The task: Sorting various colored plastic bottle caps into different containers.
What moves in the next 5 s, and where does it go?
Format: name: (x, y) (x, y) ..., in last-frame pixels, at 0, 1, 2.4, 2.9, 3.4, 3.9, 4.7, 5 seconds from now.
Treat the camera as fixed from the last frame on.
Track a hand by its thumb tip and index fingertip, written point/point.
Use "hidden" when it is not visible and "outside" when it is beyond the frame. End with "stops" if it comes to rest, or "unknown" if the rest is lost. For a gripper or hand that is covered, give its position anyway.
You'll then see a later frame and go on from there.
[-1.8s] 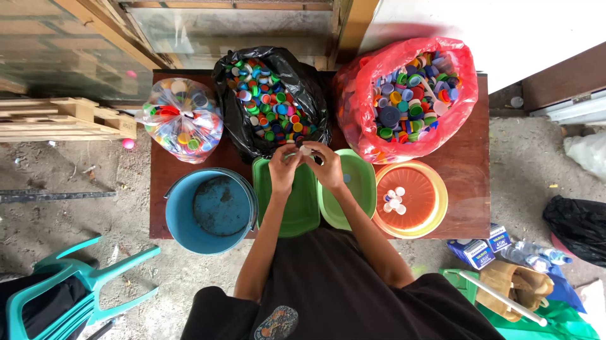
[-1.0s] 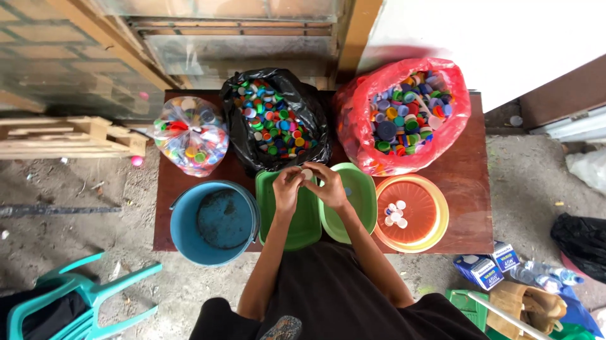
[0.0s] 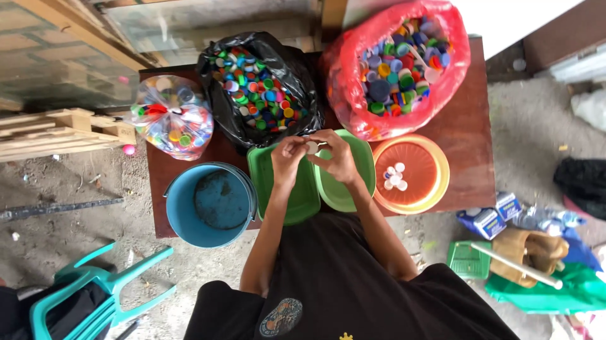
white bottle cap: (312, 147) (392, 158) (387, 173) (395, 166) stops
left hand: (305, 147)/(302, 140) (409, 155)/(409, 152) (389, 171)/(393, 171) (306, 148)/(311, 143) (248, 155)/(246, 147) (236, 139)/(235, 132) (232, 110)/(228, 99) (232, 116)/(226, 102)
right hand: (308, 158)/(309, 136) (414, 160)/(413, 151) (395, 177)/(401, 171) (321, 156)/(320, 143) (250, 158)/(240, 147) (246, 146)/(235, 135) (243, 126)/(236, 116) (247, 127)/(241, 116)

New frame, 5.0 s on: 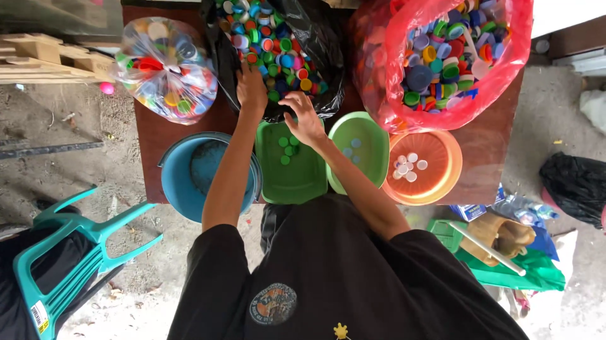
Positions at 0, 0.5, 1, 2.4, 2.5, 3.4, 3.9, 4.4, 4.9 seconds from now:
white bottle cap: hidden (276, 108) (301, 130) (353, 138) (354, 139) (344, 142) (358, 145) (415, 167) (409, 169)
left hand: (259, 87)/(254, 71) (280, 110)/(274, 99) (300, 139)/(295, 125) (345, 139)/(348, 129) (346, 139)/(349, 129) (334, 142)/(337, 132) (357, 145)/(359, 139) (415, 171)/(419, 161) (407, 175)/(412, 162)
right hand: (285, 114)/(281, 102) (281, 114)/(281, 101) (305, 132)/(304, 125) (356, 154)/(367, 138) (356, 154)/(367, 138) (342, 159)/(353, 141) (366, 156)/(367, 142) (418, 177)/(424, 160) (412, 181)/(424, 171)

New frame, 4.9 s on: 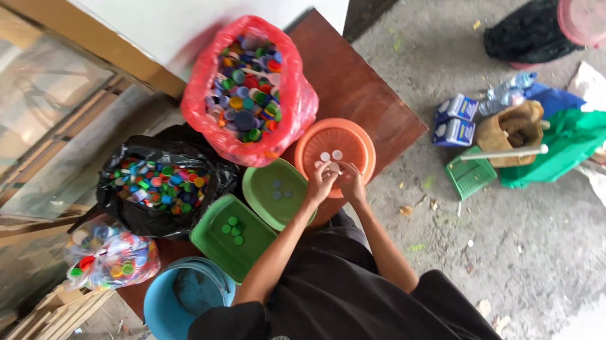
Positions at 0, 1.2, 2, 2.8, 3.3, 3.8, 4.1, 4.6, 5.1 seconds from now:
off-white bottle cap: hidden hidden hidden (152, 179) (163, 187) (182, 201) (180, 199) (157, 202) (166, 203)
left hand: (336, 172)/(334, 160) (244, 195)/(240, 185) (187, 180)/(182, 172) (196, 181)/(188, 170) (194, 184)/(189, 176) (208, 197)/(204, 192) (207, 195)/(200, 188) (187, 191)/(185, 183) (192, 193)/(189, 186)
right hand: (337, 175)/(338, 161) (255, 189)/(245, 181) (196, 171)/(185, 163) (186, 173)/(179, 168) (190, 186)/(179, 176) (213, 187)/(210, 183) (212, 182)/(214, 184) (195, 193)/(189, 181) (201, 182)/(205, 186)

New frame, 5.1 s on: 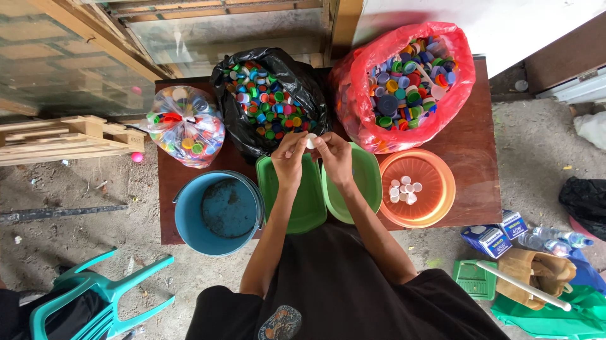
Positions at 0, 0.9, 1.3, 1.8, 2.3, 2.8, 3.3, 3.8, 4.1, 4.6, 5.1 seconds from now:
off-white bottle cap: (311, 141) (332, 155) (388, 177) (401, 207) (404, 207) (415, 210) stops
white bottle cap: hidden hidden hidden hidden hidden hidden hidden hidden (372, 102) (344, 128) (333, 136)
left hand: (304, 141)/(304, 134) (328, 155)/(328, 149) (378, 175)/(380, 171) (395, 189)/(398, 194) (389, 187)/(390, 189) (385, 161)/(391, 161) (373, 89)/(377, 84) (365, 93)/(370, 87) (363, 97)/(374, 93) (341, 137)/(344, 116) (331, 144)/(329, 132)
right hand: (318, 139)/(314, 143) (333, 162)/(335, 152) (378, 180)/(385, 175) (395, 208)/(409, 203) (392, 205)/(405, 198) (390, 165)/(401, 160) (378, 94)/(388, 82) (368, 95)/(377, 91) (371, 105)/(379, 97) (351, 123)/(347, 120) (344, 131)/(333, 128)

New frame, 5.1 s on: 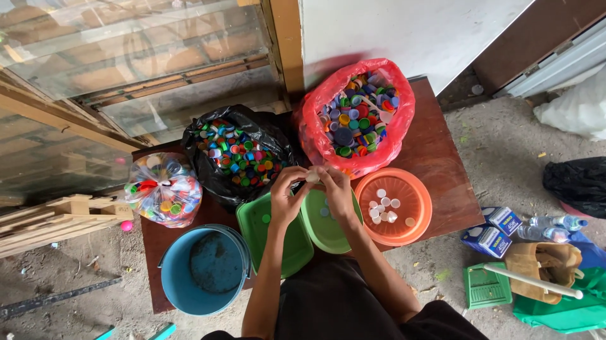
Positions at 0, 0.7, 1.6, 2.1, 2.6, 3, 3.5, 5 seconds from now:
white bottle cap: (312, 176) (310, 176) (317, 184) (358, 205) (385, 219) (389, 216) (385, 203) hidden
yellow bottle cap: (268, 165) (268, 165) (268, 165) (268, 165) (268, 165) (268, 165) (268, 165) (251, 161)
left hand: (311, 183)/(307, 174) (308, 186)/(301, 172) (307, 182)/(308, 180) (342, 207)/(345, 206) (379, 224)/(377, 211) (376, 221)/(380, 206) (336, 206)/(343, 199) (243, 175)/(244, 164)
right hand: (321, 170)/(311, 169) (309, 183)/(313, 171) (314, 193)/(315, 177) (355, 207)/(360, 201) (385, 220)/(391, 211) (385, 217)/(394, 207) (398, 202)/(397, 189) (249, 164)/(245, 154)

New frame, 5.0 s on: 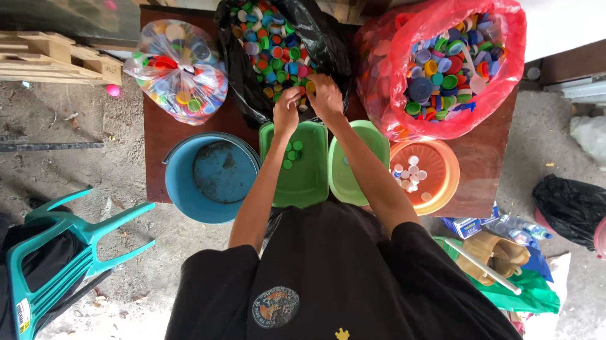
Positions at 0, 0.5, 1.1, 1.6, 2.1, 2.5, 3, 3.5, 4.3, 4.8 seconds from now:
yellow bottle cap: (311, 87) (313, 115) (299, 138) (307, 150) (309, 151) (306, 151) (295, 153) (231, 177) (239, 189) (244, 197)
left hand: (293, 100)/(300, 87) (313, 128)/(308, 112) (307, 151)/(297, 134) (312, 158)/(296, 142) (314, 161)/(306, 146) (312, 161)/(296, 142) (299, 162)/(290, 150) (239, 177)/(225, 169) (233, 168)/(224, 161) (270, 157)/(262, 149)
right hand: (308, 91)/(309, 76) (317, 114)/(317, 105) (309, 137)/(309, 138) (316, 153)/(309, 140) (315, 153)/(307, 142) (318, 150)/(304, 143) (305, 152)/(298, 140) (239, 170)/(233, 166) (238, 171)/(225, 167) (283, 158)/(275, 149)

